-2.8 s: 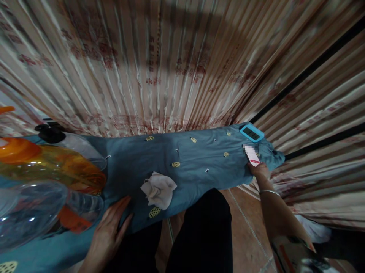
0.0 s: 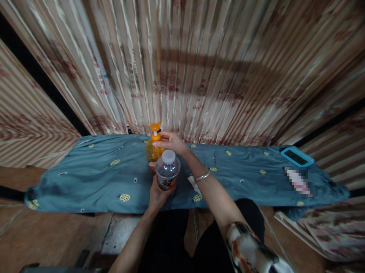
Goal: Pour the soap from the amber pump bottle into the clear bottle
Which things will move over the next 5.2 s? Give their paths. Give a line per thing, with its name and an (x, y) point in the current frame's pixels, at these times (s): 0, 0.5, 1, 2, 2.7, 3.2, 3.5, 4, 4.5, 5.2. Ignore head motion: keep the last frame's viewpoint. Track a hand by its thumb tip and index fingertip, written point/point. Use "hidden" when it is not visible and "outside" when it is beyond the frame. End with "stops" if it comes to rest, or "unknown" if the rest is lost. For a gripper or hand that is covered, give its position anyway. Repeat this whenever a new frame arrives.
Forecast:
amber soap bottle: (154, 153) (192, 153) (214, 154) stops
orange pump head with tube: (156, 135) (202, 132) (225, 135) (223, 138) stops
right hand: (154, 145)/(153, 139) (197, 140)/(197, 137) (219, 140)/(220, 137) (205, 175)/(205, 176) (196, 184)/(195, 178) (189, 173)/(191, 161) (158, 156)/(174, 152) (157, 155)/(168, 152) (158, 152)/(170, 153) (162, 156)/(169, 151)

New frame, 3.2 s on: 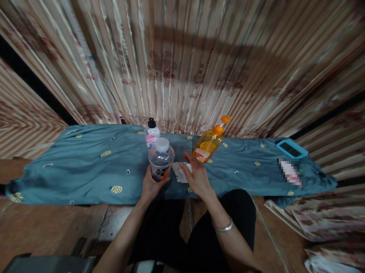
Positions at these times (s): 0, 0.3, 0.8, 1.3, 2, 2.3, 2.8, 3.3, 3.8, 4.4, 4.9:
white bottle cap: (162, 145) (159, 143) hidden hidden hidden hidden hidden hidden hidden (169, 135) (228, 174)
right hand: (182, 165)/(184, 152) (148, 147)/(167, 143) (147, 146)/(160, 143) (149, 143)/(162, 144) (153, 148)/(160, 142) (149, 143)/(161, 142) (150, 145)/(160, 142) (153, 150)/(157, 142) (155, 151)/(156, 142) (166, 144)/(166, 129) (221, 173)/(226, 172)

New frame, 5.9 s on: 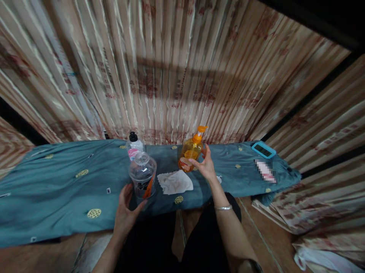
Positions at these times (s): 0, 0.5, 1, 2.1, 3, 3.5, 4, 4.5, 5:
amber soap bottle: (191, 155) (199, 156) hidden (186, 172) (183, 176) stops
orange pump head with tube: (198, 136) (218, 132) hidden (193, 154) (190, 155) stops
left hand: (145, 198)/(130, 185) (170, 204)/(174, 199) (169, 202)/(171, 193) (188, 178)/(178, 167) stops
right hand: (189, 160)/(206, 145) (197, 155)/(202, 150) unknown

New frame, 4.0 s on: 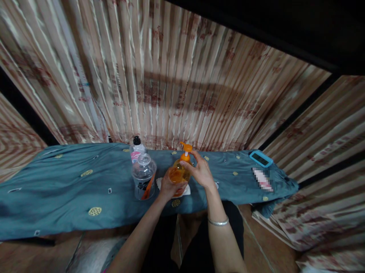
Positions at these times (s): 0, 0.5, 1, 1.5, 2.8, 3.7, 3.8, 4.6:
orange pump head with tube: (185, 157) (185, 157) (186, 156) (185, 157) (196, 145) (206, 142) (205, 142) (209, 146)
right hand: (182, 161)/(186, 153) (178, 162)/(187, 153) (179, 163)/(188, 154) (179, 162)/(187, 152) (191, 150)/(193, 146) (202, 144)/(203, 140) (202, 145)/(203, 141) (204, 150)/(208, 145)

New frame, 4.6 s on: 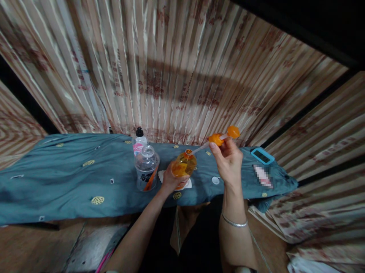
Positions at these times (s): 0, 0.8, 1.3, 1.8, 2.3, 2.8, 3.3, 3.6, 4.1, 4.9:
orange pump head with tube: (216, 140) (250, 140) (216, 121) (213, 125) (208, 127) (206, 129) (215, 129) (222, 127) (228, 125) (275, 156)
right hand: (211, 144)/(214, 139) (244, 142)/(248, 133) (211, 124)/(212, 118) (207, 130)/(211, 124) (203, 131)/(205, 126) (200, 133)/(203, 126) (209, 132)/(211, 128) (215, 131)/(217, 128) (220, 131)/(226, 124) (279, 156)/(274, 155)

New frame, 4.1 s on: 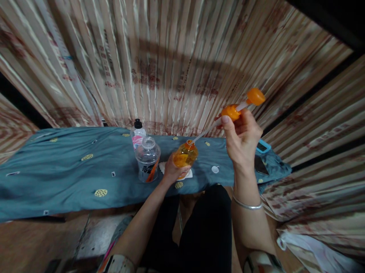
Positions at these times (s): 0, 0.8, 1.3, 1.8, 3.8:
orange pump head with tube: (231, 113) (279, 144) (295, 156) (224, 163) (227, 161)
left hand: (189, 166)/(182, 155) (188, 166)/(182, 156) (189, 166)/(181, 155) (189, 166)/(180, 155) (166, 195)/(161, 181)
right hand: (224, 119)/(230, 111) (281, 143)/(275, 142) (286, 155)/(291, 154) (221, 166)/(225, 165) (179, 173)/(185, 160)

